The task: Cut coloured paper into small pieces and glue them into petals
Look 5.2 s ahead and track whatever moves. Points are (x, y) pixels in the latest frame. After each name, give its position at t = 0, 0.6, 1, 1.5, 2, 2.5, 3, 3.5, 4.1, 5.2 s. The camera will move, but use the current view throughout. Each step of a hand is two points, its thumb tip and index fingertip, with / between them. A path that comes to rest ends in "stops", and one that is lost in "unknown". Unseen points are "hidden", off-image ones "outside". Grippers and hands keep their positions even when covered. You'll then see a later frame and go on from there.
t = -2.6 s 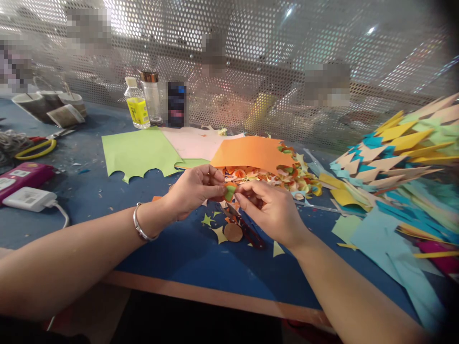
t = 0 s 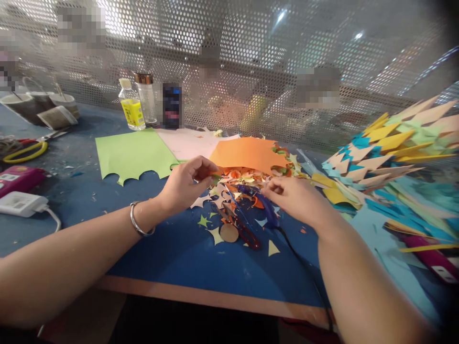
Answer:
small orange and green paper petal: (216, 178) (216, 172) (213, 166) (213, 167) (218, 168) (221, 178) stops
blue hot glue gun: (264, 201) (264, 195) (276, 171) (299, 167) (286, 176) (276, 184) (276, 186) (276, 186) (275, 186) (259, 192)
left hand: (215, 180)/(215, 173) (213, 177)/(212, 170) (211, 173)/(209, 166) (212, 174)/(210, 167) (214, 178)/(214, 170) (212, 182)/(219, 174) (214, 183)/(221, 177) (216, 183)/(221, 178) (215, 183)/(221, 178) (218, 185)/(214, 177)
right hand: (262, 191)/(272, 199) (261, 203)/(275, 208) (280, 184)/(280, 183) (301, 173)/(293, 176) (279, 186)/(281, 196) (262, 195)/(276, 213) (261, 197)/(256, 196) (261, 197)/(252, 199) (262, 197)/(253, 198) (251, 195)/(269, 213)

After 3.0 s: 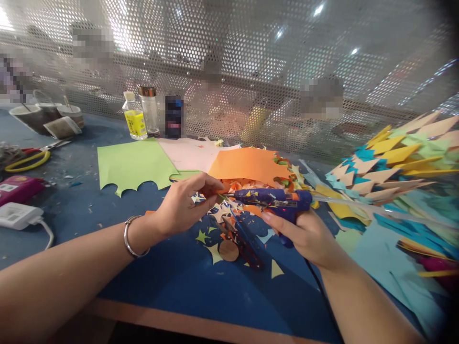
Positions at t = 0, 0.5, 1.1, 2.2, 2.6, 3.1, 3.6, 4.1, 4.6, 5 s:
small orange and green paper petal: (221, 194) (221, 195) (220, 196) (218, 195) (224, 208) (228, 217) (230, 214) stops
blue hot glue gun: (278, 203) (278, 203) (278, 204) (261, 206) (241, 207) (241, 207) hidden hidden hidden hidden
left hand: (213, 197)/(221, 192) (215, 198)/(221, 192) (215, 198)/(220, 192) (218, 199)/(214, 191) (224, 212)/(221, 204) (229, 222)/(227, 215) (232, 223)/(231, 213) (232, 217)/(228, 215) (231, 219)/(232, 208) (235, 218)/(230, 204)
right hand: (263, 213)/(257, 212) (263, 214)/(254, 214) (264, 214)/(255, 214) (253, 209)/(272, 229) (248, 211)/(252, 210) (237, 220)/(234, 223) (239, 220)/(237, 222) (236, 222)/(235, 223) (240, 221)/(240, 224) (240, 220)/(242, 225)

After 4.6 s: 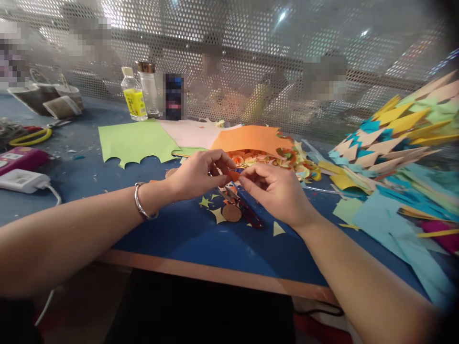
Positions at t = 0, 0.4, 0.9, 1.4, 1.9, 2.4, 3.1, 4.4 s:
left hand: (232, 180)/(233, 171) (236, 178)/(231, 167) (234, 171)/(230, 161) (233, 173)/(229, 163) (224, 176)/(230, 160) (236, 170)/(231, 168) (234, 174)/(233, 159) (234, 175)/(236, 145)

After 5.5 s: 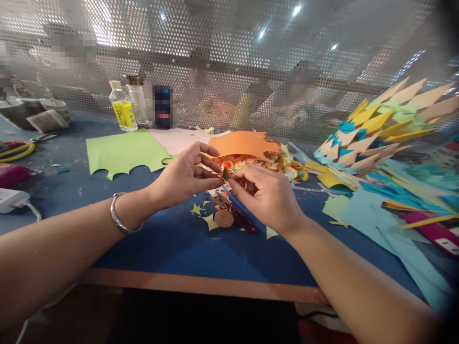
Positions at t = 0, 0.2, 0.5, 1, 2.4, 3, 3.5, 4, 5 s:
left hand: (224, 184)/(217, 159) (225, 182)/(217, 163) (224, 183)/(217, 164) (222, 182)/(217, 163) (223, 177)/(217, 162) (224, 179)/(218, 168) (225, 177)/(217, 168) (219, 181)/(216, 171) (217, 180)/(219, 179)
right hand: (233, 182)/(235, 188) (233, 182)/(235, 187) (232, 183)/(233, 188) (233, 183)/(233, 189) (232, 184)/(234, 190) (231, 186)/(230, 189) (231, 186)/(229, 189) (228, 187)/(228, 189) (224, 190)/(227, 190)

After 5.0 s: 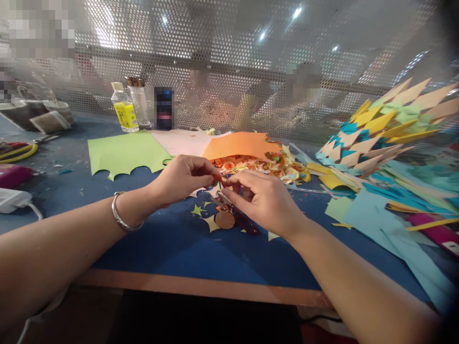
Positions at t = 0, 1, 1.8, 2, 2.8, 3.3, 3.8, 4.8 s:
small orange and green paper petal: (222, 179) (219, 173) (208, 152) (203, 146) (210, 161) (210, 163) (209, 165) (210, 170)
blue hot glue gun: (237, 201) (237, 201) (254, 173) (258, 157) (293, 126) (285, 144) (254, 165) (249, 167)
left hand: (218, 181)/(220, 180) (213, 177)/(211, 170) (200, 156)/(201, 153) (195, 151)/(195, 147) (204, 165)/(203, 160) (207, 163)/(201, 153) (202, 167)/(202, 156) (201, 171)/(206, 166)
right hand: (225, 191)/(228, 191) (255, 177)/(259, 183) (252, 181)/(262, 183) (260, 172)/(266, 170) (300, 136)/(275, 152) (277, 152)/(275, 166) (244, 177)/(250, 190) (240, 179)/(254, 196)

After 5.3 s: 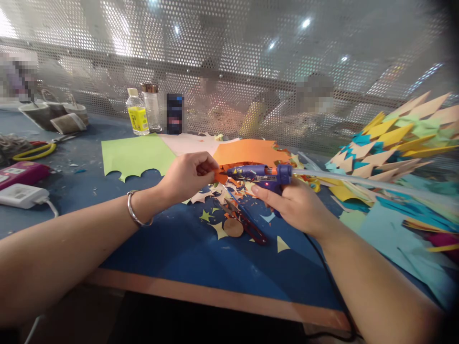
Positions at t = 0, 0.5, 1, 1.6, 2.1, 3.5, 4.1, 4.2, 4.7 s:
small orange and green paper petal: (221, 177) (221, 177) (221, 177) (221, 178) (221, 180) (229, 179) (234, 186) (234, 187) (234, 191)
blue hot glue gun: (263, 177) (263, 178) (263, 177) (263, 177) (269, 174) (245, 193) hidden hidden hidden
left hand: (213, 178)/(217, 173) (212, 178)/(217, 174) (212, 178)/(218, 174) (212, 178)/(217, 175) (214, 179)/(216, 178) (222, 180)/(220, 178) (233, 181)/(229, 187) (233, 181)/(230, 188) (236, 195)/(231, 195)
right hand: (252, 187)/(250, 191) (252, 189)/(251, 194) (252, 188)/(249, 192) (253, 189)/(246, 184) (257, 180)/(268, 196) (236, 194)/(242, 191) (240, 187)/(252, 205) (240, 188)/(250, 205) (238, 190)/(247, 207)

